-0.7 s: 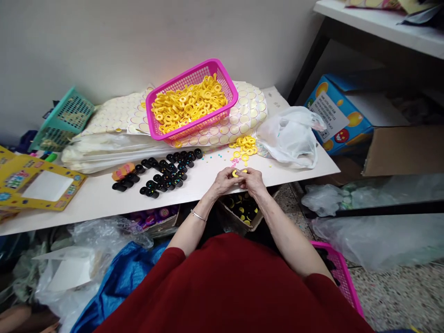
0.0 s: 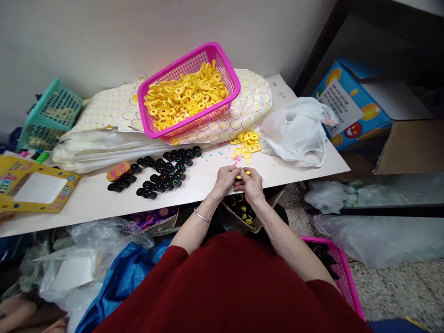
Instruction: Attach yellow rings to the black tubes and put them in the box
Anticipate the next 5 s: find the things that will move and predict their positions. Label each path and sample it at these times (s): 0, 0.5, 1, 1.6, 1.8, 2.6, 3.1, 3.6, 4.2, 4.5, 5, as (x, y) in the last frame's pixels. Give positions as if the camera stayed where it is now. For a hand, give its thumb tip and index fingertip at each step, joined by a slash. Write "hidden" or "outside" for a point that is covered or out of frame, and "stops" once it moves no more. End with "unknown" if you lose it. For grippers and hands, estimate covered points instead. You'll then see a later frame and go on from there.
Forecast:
black tube: (240, 178) (239, 179) (242, 182) (255, 207) hidden hidden hidden hidden hidden hidden hidden
yellow ring: (243, 174) (243, 175) (240, 176) (257, 202) (257, 206) hidden hidden hidden hidden hidden hidden
black tube: (197, 151) (197, 151) (197, 151) (197, 151) (197, 151) (197, 151) (197, 151) (198, 152) (215, 165) (228, 175) (230, 176)
left hand: (241, 168)/(241, 174) (239, 168)/(241, 175) (250, 184)/(243, 178) (257, 204)/(256, 202) (255, 205)/(258, 205) (198, 152)/(192, 152) (202, 152)/(197, 151) (203, 155)/(199, 150) (216, 169)/(218, 162) (230, 180)/(233, 170) (235, 181)/(234, 170)
right hand: (239, 168)/(242, 169) (237, 169)/(241, 169) (251, 172)/(248, 169) (255, 209)/(251, 189) (252, 211)/(252, 192) (243, 209)/(240, 205) (235, 167)/(234, 169) (238, 174)/(236, 178) (239, 174)/(237, 178) (243, 171)/(240, 173) (246, 166)/(246, 167)

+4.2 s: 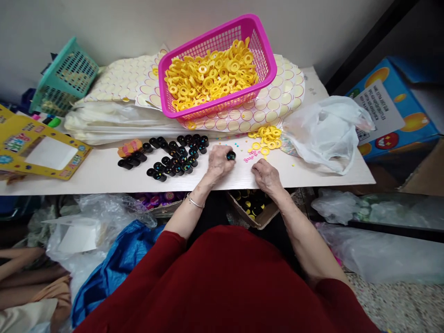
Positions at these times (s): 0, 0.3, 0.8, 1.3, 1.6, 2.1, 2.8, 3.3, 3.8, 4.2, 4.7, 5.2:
black tube: (231, 155) (243, 167) (244, 169) (244, 169) (244, 168) (243, 169) (242, 168) (247, 168) (254, 167) (253, 170) (253, 173) (254, 170)
yellow ring: (265, 152) (265, 152) (265, 152) (265, 152) (265, 152) (265, 152) (265, 152) (265, 152) (265, 158) (256, 169) (255, 169) (256, 165)
left hand: (231, 159)/(233, 152) (243, 173)/(247, 163) (248, 175)/(248, 164) (249, 176)/(248, 165) (250, 174)/(249, 167) (247, 173)/(249, 168) (249, 173)/(250, 165) (253, 177)/(250, 167) (261, 176)/(255, 162) (256, 161)/(255, 165) (257, 164)/(255, 164) (243, 159)/(245, 157)
right hand: (253, 168)/(250, 172) (258, 166)/(254, 168) (262, 161)/(260, 162) (261, 163)/(260, 165) (251, 164)/(249, 167) (249, 166)/(245, 169) (247, 165)/(242, 166) (271, 158)/(270, 159) (269, 163)/(268, 166) (264, 173)/(259, 175) (250, 172)/(249, 162) (252, 168)/(254, 161)

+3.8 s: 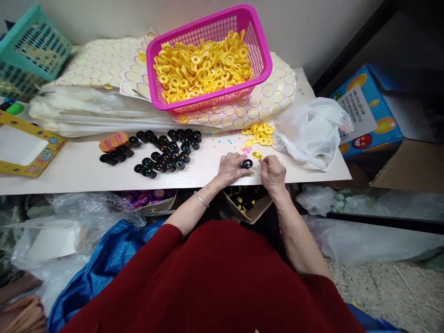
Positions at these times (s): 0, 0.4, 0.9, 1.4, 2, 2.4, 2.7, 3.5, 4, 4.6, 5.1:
black tube: (247, 164) (247, 166) (247, 169) (247, 166) (247, 166) (248, 168) (248, 171) (251, 172) (261, 186) hidden hidden
yellow ring: (257, 155) (249, 166) (249, 166) (249, 162) (250, 162) (250, 163) (249, 166) (253, 168) (264, 183) (258, 194) (246, 200)
left hand: (253, 173)/(248, 159) (250, 157)/(248, 161) (251, 161)/(248, 161) (236, 155)/(238, 154) (248, 161)/(251, 162) (251, 159)/(251, 161) (253, 157)/(251, 161) (260, 176)/(255, 168) (265, 188)/(265, 183) (259, 199)/(254, 199) (245, 188)/(243, 178)
right hand: (261, 160)/(260, 163) (256, 170)/(251, 171) (244, 169)/(242, 159) (245, 165)/(247, 158) (246, 165)/(246, 159) (253, 157)/(248, 161) (252, 157)/(251, 161) (269, 160)/(259, 165) (266, 183)/(257, 173) (251, 199)/(248, 188) (241, 198)/(241, 196)

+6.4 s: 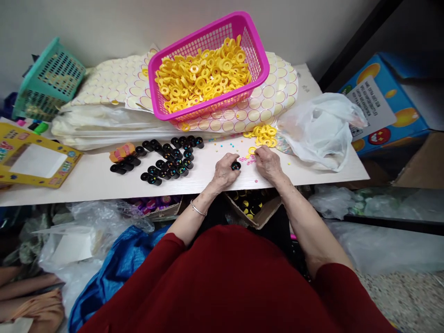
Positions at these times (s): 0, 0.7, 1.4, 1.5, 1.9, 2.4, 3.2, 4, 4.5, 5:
yellow ring: (252, 151) (252, 151) (252, 151) (252, 151) (252, 151) (252, 151) (252, 151) (254, 152) (242, 181) (242, 168)
left hand: (237, 169)/(241, 157) (244, 174)/(243, 161) (247, 175)/(244, 166) (247, 175)/(244, 166) (248, 172)/(246, 168) (243, 171)/(245, 169) (245, 173)/(244, 168) (241, 161)/(237, 158) (241, 176)/(237, 175) (243, 163)/(238, 165)
right hand: (258, 154)/(253, 154) (264, 163)/(261, 163) (264, 160)/(260, 161) (264, 161)/(260, 162) (248, 165)/(244, 167) (244, 167)/(240, 170) (259, 164)/(257, 167) (260, 150)/(255, 152) (238, 183)/(238, 175) (240, 171)/(239, 164)

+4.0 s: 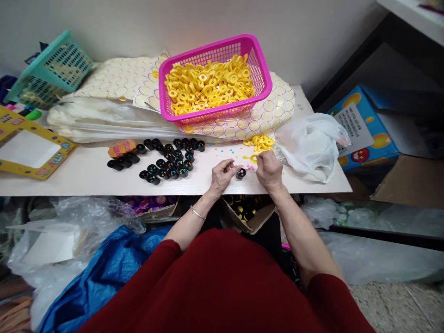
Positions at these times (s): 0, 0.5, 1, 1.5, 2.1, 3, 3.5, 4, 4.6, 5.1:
black tube: (241, 173) (241, 173) (241, 175) (241, 175) (240, 175) (244, 179) (249, 190) (256, 208) hidden hidden
yellow ring: (254, 158) (242, 184) (242, 172) (243, 171) (241, 172) (245, 174) (250, 185) (258, 204) (263, 216) (245, 208)
left hand: (242, 166)/(237, 163) (242, 179)/(237, 178) (242, 168)/(238, 170) (242, 167)/(241, 170) (243, 165)/(243, 170) (246, 181)/(245, 173) (250, 190)/(251, 181) (261, 215)/(263, 198) (260, 218)/(265, 217) (212, 152)/(212, 151)
right hand: (259, 157)/(254, 158) (238, 186)/(238, 178) (239, 175)/(238, 169) (238, 175)/(237, 169) (243, 165)/(240, 168) (248, 169)/(250, 171) (251, 188)/(253, 182) (266, 195)/(258, 194) (261, 222)/(258, 205) (243, 209)/(242, 204)

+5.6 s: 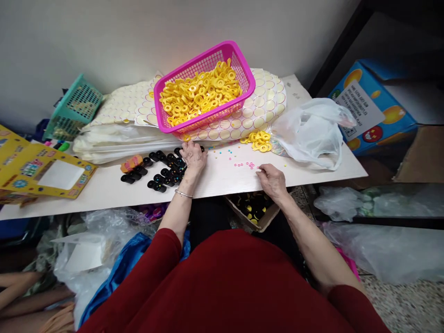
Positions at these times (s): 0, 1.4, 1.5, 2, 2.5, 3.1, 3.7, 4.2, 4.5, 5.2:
black tube: (202, 149) (244, 175) stops
left hand: (204, 151)/(201, 149) (248, 181)/(246, 169) (249, 181)/(246, 172) stops
right hand: (258, 171)/(255, 170) (261, 165)/(259, 165) (261, 167)/(259, 168) (245, 172)/(243, 176) (246, 172)/(244, 177) (259, 164)/(256, 164) (256, 164)/(253, 167) (261, 165)/(259, 167) (260, 166)/(260, 167) (257, 166)/(256, 167)

